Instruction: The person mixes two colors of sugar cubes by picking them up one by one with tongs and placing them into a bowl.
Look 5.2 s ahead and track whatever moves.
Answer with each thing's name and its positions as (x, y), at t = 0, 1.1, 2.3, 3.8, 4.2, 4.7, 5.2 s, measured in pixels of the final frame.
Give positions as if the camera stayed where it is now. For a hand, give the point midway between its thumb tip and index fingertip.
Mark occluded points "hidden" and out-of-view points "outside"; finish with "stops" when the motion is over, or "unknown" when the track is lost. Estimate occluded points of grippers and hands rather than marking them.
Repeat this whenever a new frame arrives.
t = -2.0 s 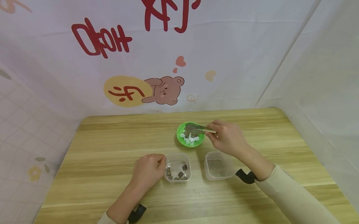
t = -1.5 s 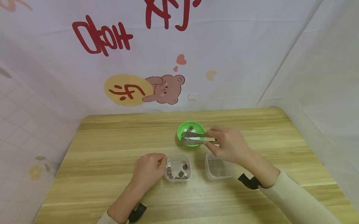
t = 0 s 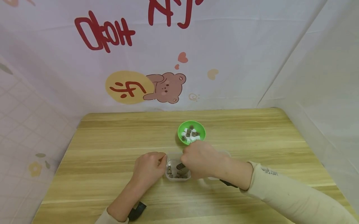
metal tongs: (183, 166) (181, 164) (205, 126) (180, 163) (174, 169) (180, 163) (189, 147)
brown sugar cube: hidden (178, 169) (193, 130) hidden hidden hidden hidden
brown sugar cube: (185, 165) (185, 165) (185, 165) hidden hidden (180, 166) (178, 152)
right hand: (197, 166) (194, 164) (213, 129) (190, 157) (185, 162) (191, 159) (200, 147)

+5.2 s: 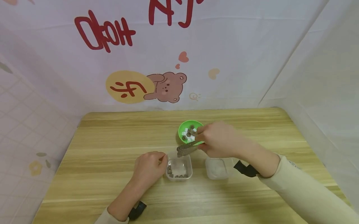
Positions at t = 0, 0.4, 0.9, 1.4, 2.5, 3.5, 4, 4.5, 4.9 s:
metal tongs: (191, 147) (207, 123) (210, 125) (199, 141) (182, 159) (180, 161) (187, 153) (206, 127) (205, 130)
brown sugar cube: (180, 152) (194, 124) hidden hidden hidden hidden hidden hidden hidden
brown sugar cube: (169, 167) (169, 167) (169, 167) (169, 167) hidden (170, 166) (175, 155) (193, 128) hidden
right hand: (202, 147) (214, 126) (216, 127) (205, 144) (192, 161) (189, 162) (196, 153) (212, 129) (212, 133)

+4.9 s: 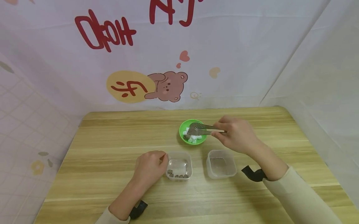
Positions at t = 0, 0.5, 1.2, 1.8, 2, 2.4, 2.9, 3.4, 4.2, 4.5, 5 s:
metal tongs: (206, 129) (193, 151) (182, 164) (180, 162) (181, 161) (187, 154) (203, 131) (213, 129) (202, 141) (193, 152) (183, 162)
brown sugar cube: (170, 172) (170, 172) (171, 169) (172, 166) (172, 165) (176, 157) (189, 132) hidden hidden hidden hidden
right hand: (213, 133) (200, 152) (193, 164) (193, 162) (193, 161) (198, 156) (212, 135) (220, 132) (207, 144) (200, 153) (193, 163)

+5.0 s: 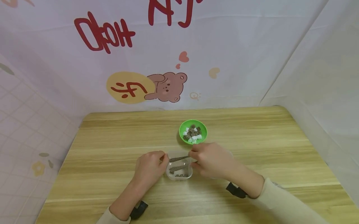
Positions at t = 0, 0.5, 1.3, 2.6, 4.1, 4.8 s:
metal tongs: (183, 162) (181, 165) (186, 160) (215, 129) (185, 165) (183, 168)
brown sugar cube: (172, 172) (172, 170) (174, 164) hidden hidden hidden
right hand: (193, 164) (192, 166) (196, 162) (222, 133) (196, 164) (193, 167)

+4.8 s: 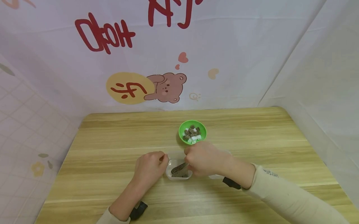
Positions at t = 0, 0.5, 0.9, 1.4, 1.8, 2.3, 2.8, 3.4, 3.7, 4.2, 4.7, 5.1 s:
metal tongs: (183, 168) (187, 156) (199, 134) (208, 130) (206, 135) (194, 148) (189, 159) (185, 165) (183, 165) (185, 158) (195, 138) (209, 128)
brown sugar cube: (176, 174) (175, 161) (185, 136) (194, 130) hidden hidden hidden hidden hidden hidden hidden hidden
brown sugar cube: (181, 176) (181, 176) (181, 176) (181, 176) (181, 176) (181, 176) (181, 176) (179, 174) (178, 173) (176, 164) (182, 140) (196, 129)
right hand: (193, 167) (195, 157) (206, 137) (216, 133) (212, 137) (202, 149) (198, 158) (197, 163) (196, 164) (195, 159) (203, 141) (216, 130)

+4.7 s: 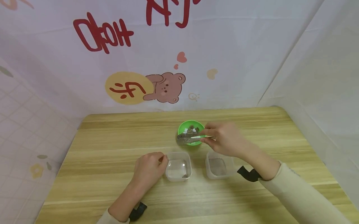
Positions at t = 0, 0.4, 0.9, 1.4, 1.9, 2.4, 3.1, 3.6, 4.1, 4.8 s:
metal tongs: (194, 138) (208, 128) (213, 128) (206, 133) (193, 148) (187, 159) (182, 167) (181, 168) (182, 168) (188, 147)
brown sugar cube: (181, 139) (195, 128) hidden hidden hidden hidden hidden hidden hidden hidden
brown sugar cube: (185, 176) (185, 176) (185, 176) (185, 176) (185, 176) (185, 176) hidden hidden (179, 174) (175, 152)
right hand: (201, 140) (214, 130) (219, 130) (213, 134) (199, 148) (199, 158) (191, 163) (190, 163) (193, 162) (196, 148)

